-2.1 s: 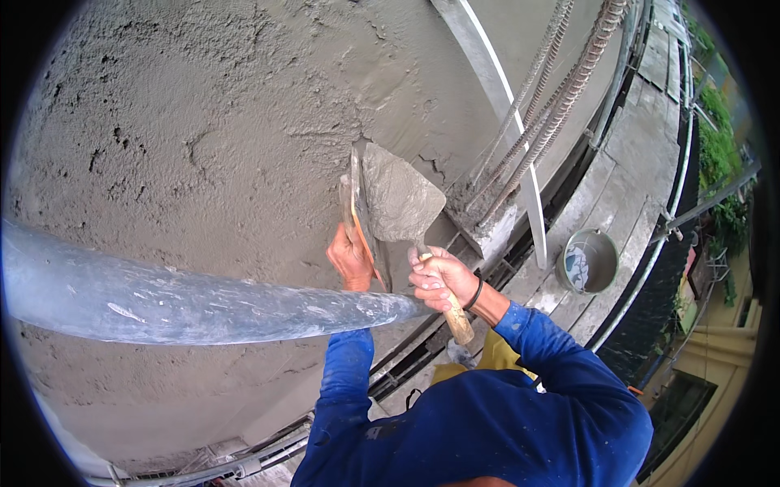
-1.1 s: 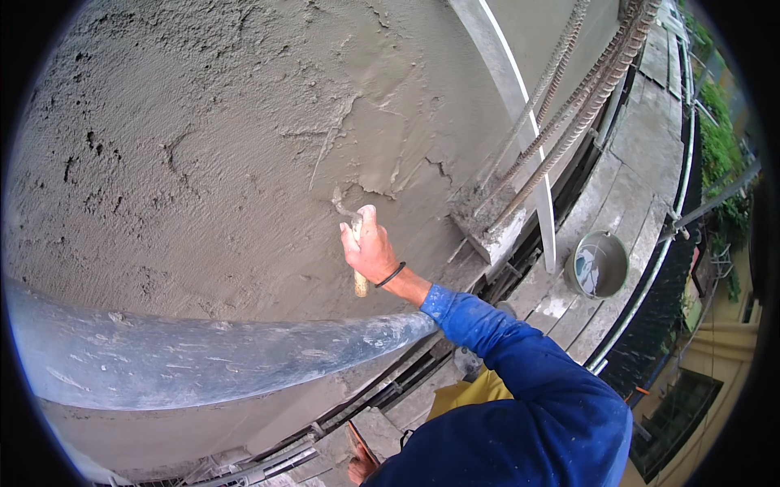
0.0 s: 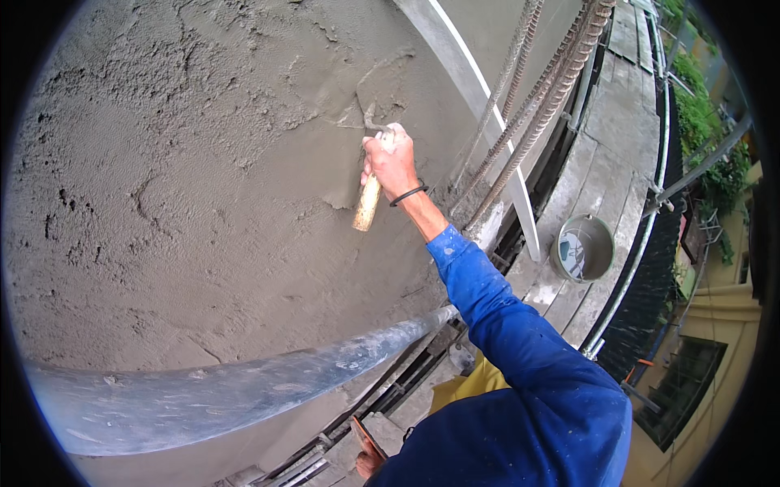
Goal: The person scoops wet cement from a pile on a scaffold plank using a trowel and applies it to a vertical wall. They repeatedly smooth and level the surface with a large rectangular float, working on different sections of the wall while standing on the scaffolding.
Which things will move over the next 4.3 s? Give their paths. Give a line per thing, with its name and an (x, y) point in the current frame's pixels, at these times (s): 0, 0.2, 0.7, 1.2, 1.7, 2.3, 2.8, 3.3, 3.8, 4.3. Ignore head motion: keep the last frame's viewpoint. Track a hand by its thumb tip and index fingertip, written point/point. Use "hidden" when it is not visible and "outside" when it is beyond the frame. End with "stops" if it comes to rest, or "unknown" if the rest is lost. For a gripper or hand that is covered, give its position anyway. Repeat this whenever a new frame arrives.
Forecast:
pointed metal trowel with wooden handle: (372, 116) (339, 121) (364, 201) (412, 142) (366, 146) (374, 177) (274, 150) (482, 201) (387, 366) (335, 436)
rectangular wooden plastering float: (369, 440) (366, 438) (367, 449) (366, 442) (367, 439) (395, 448) (444, 476) outside outside outside
left hand: (365, 441)/(368, 457) (367, 437)/(364, 451) (363, 448)/(364, 465) (363, 442)/(366, 459) (367, 442)/(359, 442) (393, 451)/(388, 458) (434, 479)/outside outside outside outside
right hand: (367, 139)/(377, 139) (353, 157)/(364, 152) (395, 222)/(398, 216) (422, 167)/(432, 164) (379, 176)/(392, 174) (379, 188)/(382, 200) (274, 176)/(290, 185) (476, 233)/(491, 224) (428, 386)/(442, 380) (344, 437)/(343, 432)

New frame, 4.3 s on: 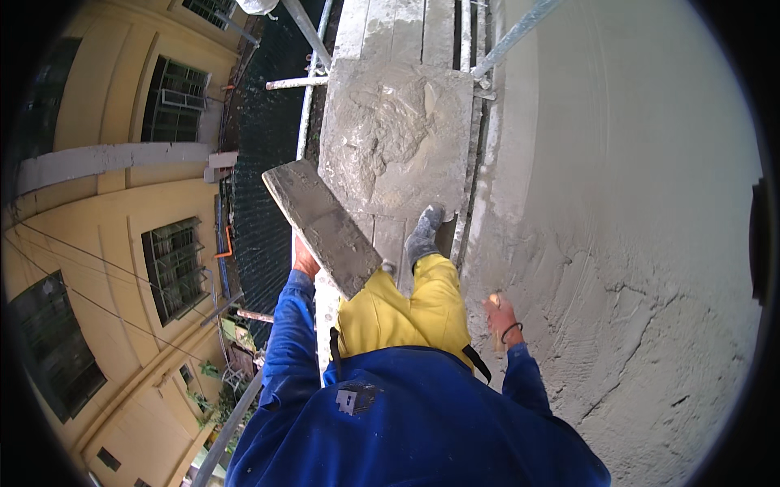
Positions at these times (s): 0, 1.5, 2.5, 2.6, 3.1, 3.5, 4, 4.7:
pointed metal trowel with wooden handle: (497, 280) (403, 133) (421, 80) (417, 88) (444, 99) (427, 121) (439, 171) (430, 132)
rectangular wooden plastering float: (322, 229) (350, 191) hidden hidden (360, 182) (357, 182) stops
left hand: (307, 220)/(326, 212) (335, 193)/(350, 187) unknown
right hand: (486, 301)/(490, 306) (399, 142)/(410, 143) (426, 87)/(429, 85) (424, 100)/(425, 98) (449, 117)/(450, 114) (433, 142)/(432, 137) (433, 187)/(436, 190) (427, 151)/(434, 147)

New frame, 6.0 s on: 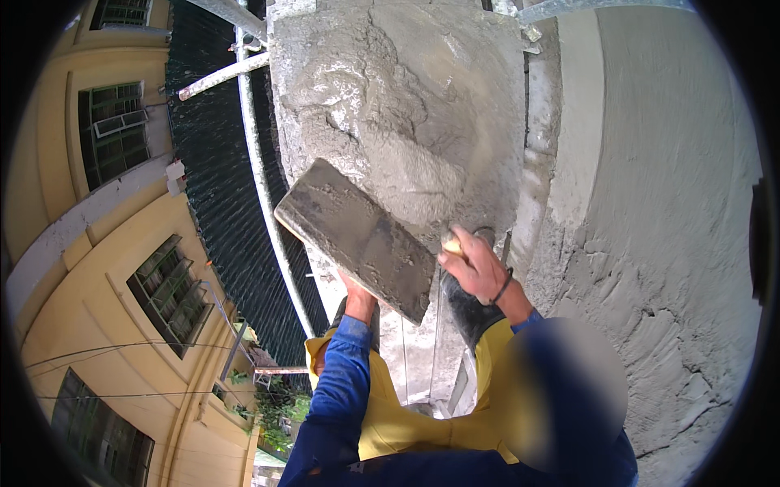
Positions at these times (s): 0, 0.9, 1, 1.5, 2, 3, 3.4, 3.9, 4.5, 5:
pointed metal trowel with wooden handle: (439, 219) (465, 204) (428, 215) (463, 248) (609, 410) outside (545, 474) (550, 429) (577, 365) (610, 382)
rectangular wooden plastering float: (356, 240) (344, 255) (338, 261) (349, 262) (482, 211) (562, 390) (551, 377) (573, 323) (601, 301) (662, 346)
left hand: (340, 247)/(358, 230) (329, 274)/(351, 266) (322, 281)/(344, 273) (335, 278)/(358, 266) (453, 241)/(477, 239) (554, 396)/(550, 395) (546, 381)/(545, 380) (569, 324)/(568, 328) (606, 290)/(610, 291) (680, 334)/(663, 333)
right hand: (439, 253)/(451, 244) (446, 230)/(448, 236) (421, 222)/(423, 230) (464, 262)/(473, 272) (533, 481)/(557, 458) outside (522, 480)/(516, 477) (532, 445)/(528, 445) (563, 380)/(565, 379) (593, 396)/(592, 390)

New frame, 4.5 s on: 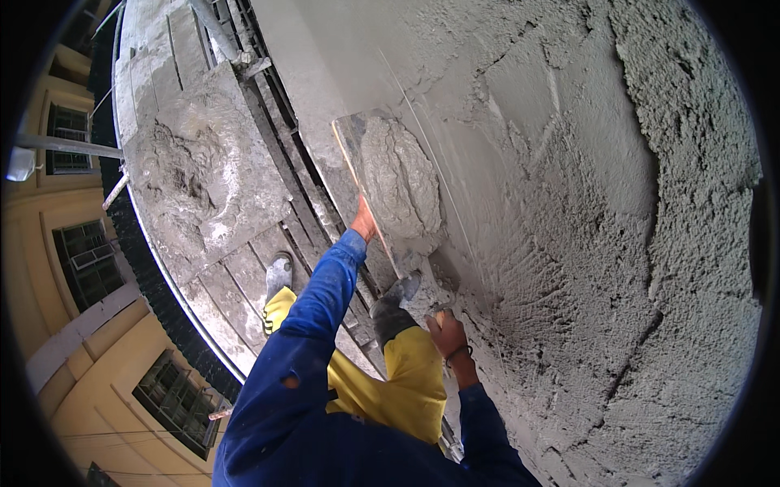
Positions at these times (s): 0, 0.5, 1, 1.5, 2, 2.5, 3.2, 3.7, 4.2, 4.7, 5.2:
pointed metal trowel with wooden handle: (441, 292) (472, 282) (525, 283) (611, 332) (340, 374) (436, 481) (459, 217) (279, 347) (398, 264) (326, 464) (355, 433)
rectangular wooden plastering float: (384, 195) (433, 153) (598, 46) hidden (312, 230) (361, 254) (318, 282) (286, 232) (286, 209) (386, 128) (553, 34)
left hand: (370, 178)/(393, 178) (394, 102)/(422, 140) unknown
right hand: (427, 319)/(440, 319) (441, 312)/(452, 309) (478, 330)/(485, 319) (538, 385)/(542, 379) (326, 466)/(337, 460) outside (397, 360)/(447, 336) (296, 401)/(330, 393) (361, 304)/(384, 307) (294, 468)/(298, 467) (322, 445)/(325, 441)

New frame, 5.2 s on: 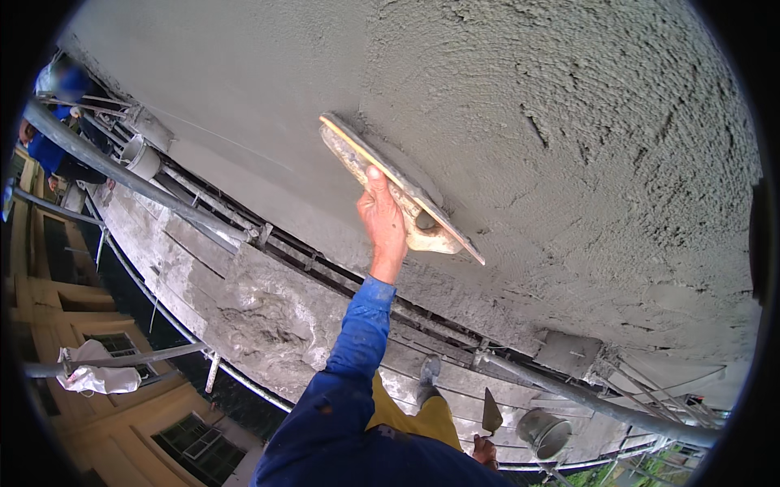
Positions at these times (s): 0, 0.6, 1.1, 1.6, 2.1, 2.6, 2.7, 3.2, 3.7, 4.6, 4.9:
pointed metal trowel with wooden handle: (491, 419) (573, 348) (538, 357) (550, 379) hidden hidden hidden (573, 361) (544, 374) (392, 358) (350, 338)
rectangular wooden plastering float: (400, 190) (449, 289) (485, 297) (411, 263) (377, 274) (425, 260) (446, 260) (442, 300) (445, 386) (342, 405) (324, 400)
left hand: (375, 174)/(398, 176) (433, 282)/(449, 275) (451, 310)/(467, 301) (405, 300)/(420, 289) (378, 286)/(394, 277) (429, 270)/(445, 264) (454, 267)/(470, 262) (453, 308)/(466, 304) (432, 390)/(443, 384) (331, 415)/(340, 406) (311, 407)/(319, 397)
right hand: (474, 442)/(474, 439) (556, 388)/(564, 387) (542, 400)/(548, 394) (574, 401)/(600, 384) unknown

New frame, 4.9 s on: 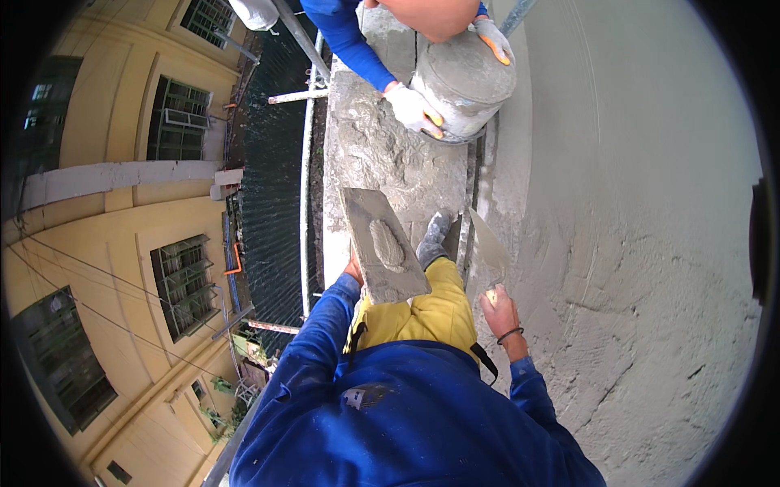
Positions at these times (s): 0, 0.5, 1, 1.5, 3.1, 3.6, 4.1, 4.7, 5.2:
pointed metal trowel with wooden handle: (491, 256) (469, 230) (417, 196) (408, 134) (444, 109) (451, 146) (436, 137) (434, 97) (427, 144)
rectangular wooden plastering float: (384, 245) (389, 231) (392, 223) (374, 209) (373, 207) (375, 201) (378, 200) (369, 207) (376, 205)
left hand: (368, 235)/(383, 237) (369, 226)/(383, 228) (375, 219)/(388, 221) (370, 203)/(377, 202) (362, 208)/(364, 205) (365, 199)/(371, 199) (364, 195)/(374, 195) (354, 205)/(363, 207) (362, 201)/(367, 202)
right hand: (481, 297)/(493, 292) (475, 271)/(483, 262) (426, 215)/(431, 209) (408, 155)/(414, 152) (441, 129)/(446, 128) (451, 160)/(453, 157) (436, 160)/(440, 158) (439, 115)/(443, 112) (444, 163)/(446, 160)

